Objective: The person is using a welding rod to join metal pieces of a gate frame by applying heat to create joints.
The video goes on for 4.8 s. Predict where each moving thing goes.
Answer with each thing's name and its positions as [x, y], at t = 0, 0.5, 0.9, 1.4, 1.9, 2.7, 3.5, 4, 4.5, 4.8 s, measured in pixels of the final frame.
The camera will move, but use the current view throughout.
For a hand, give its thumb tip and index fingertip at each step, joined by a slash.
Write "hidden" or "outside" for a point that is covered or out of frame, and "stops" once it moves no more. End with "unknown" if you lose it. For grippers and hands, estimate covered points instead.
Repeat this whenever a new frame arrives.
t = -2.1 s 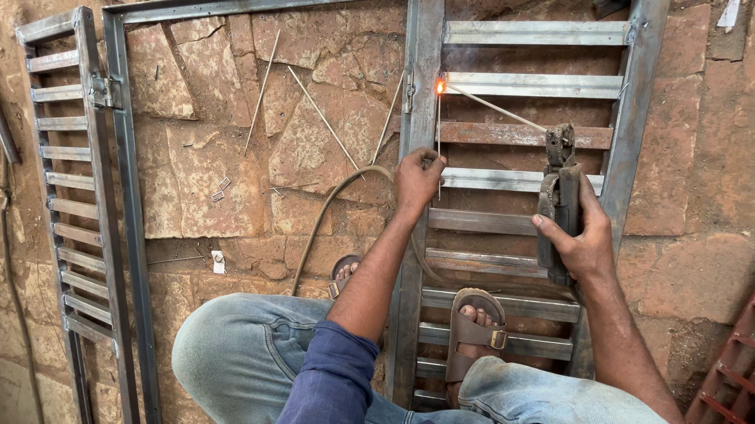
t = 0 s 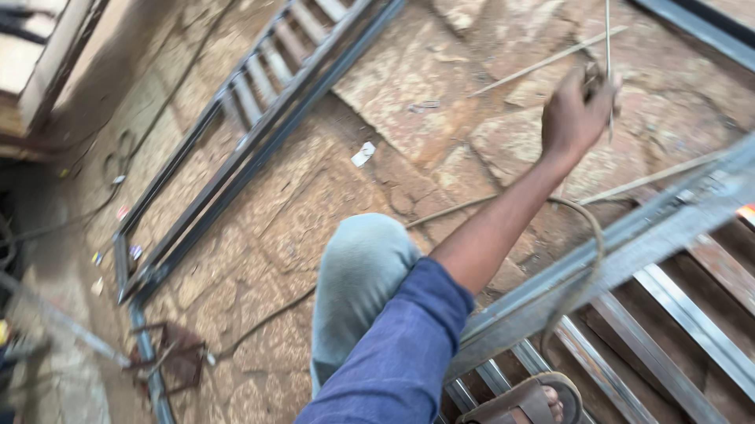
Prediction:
welding electrode holder with electrode: [0, 0] outside outside outside outside outside outside outside outside outside
thin welding rod: [609, 57] [698, 254] [701, 235] [704, 236] [706, 236] [703, 197] [727, 199] [727, 171] outside outside
left hand: [619, 75]/[605, 89] [672, 284]/[668, 273] [682, 259]/[677, 248] [685, 259]/[679, 248] [687, 260]/[682, 248] [681, 223]/[677, 216] [710, 221]/[703, 213] [706, 183]/[704, 171] [754, 255]/[740, 245] outside
right hand: [750, 351]/[729, 354] outside outside outside outside outside outside outside outside outside

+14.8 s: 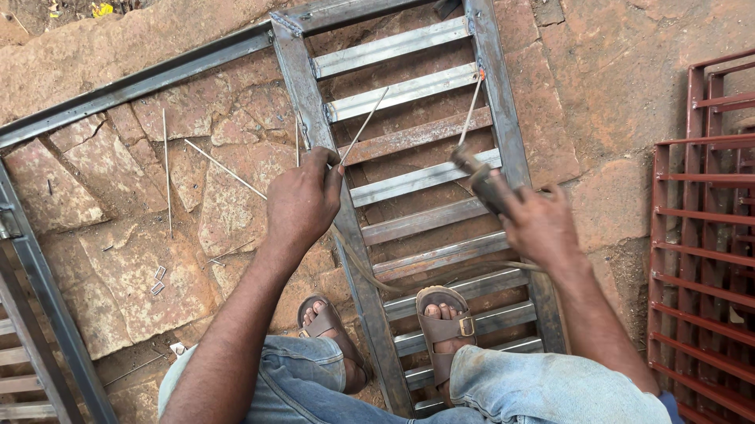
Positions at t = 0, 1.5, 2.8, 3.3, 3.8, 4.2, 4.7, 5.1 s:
welding electrode holder with electrode: [484, 183] [537, 176] [547, 164] [555, 157] [517, 172] [511, 167] stops
right hand: [512, 209]/[533, 157] [550, 197]/[567, 160] [516, 201]/[560, 150] [528, 188]/[562, 141] [511, 211]/[544, 155] [506, 204]/[534, 150] stops

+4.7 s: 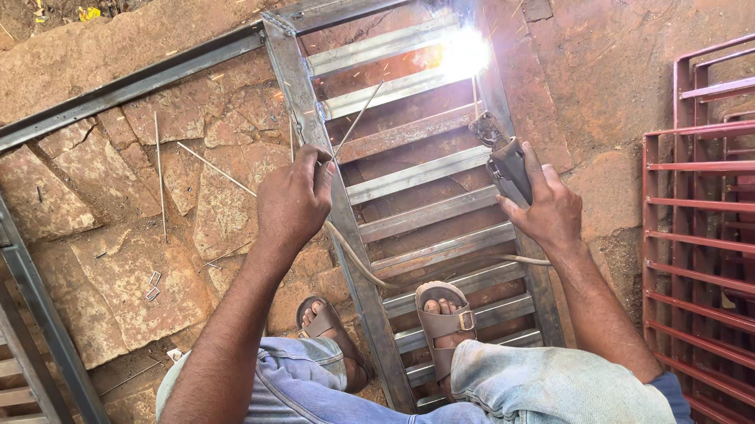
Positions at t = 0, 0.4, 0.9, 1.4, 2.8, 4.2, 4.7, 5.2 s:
welding electrode holder with electrode: [505, 163] [506, 162] [504, 173] [508, 170] [517, 218] [493, 205] stops
right hand: [501, 202]/[528, 143] [500, 201]/[529, 143] [499, 212]/[530, 156] [500, 208]/[532, 154] [520, 243]/[542, 207] [498, 236]/[511, 193] stops

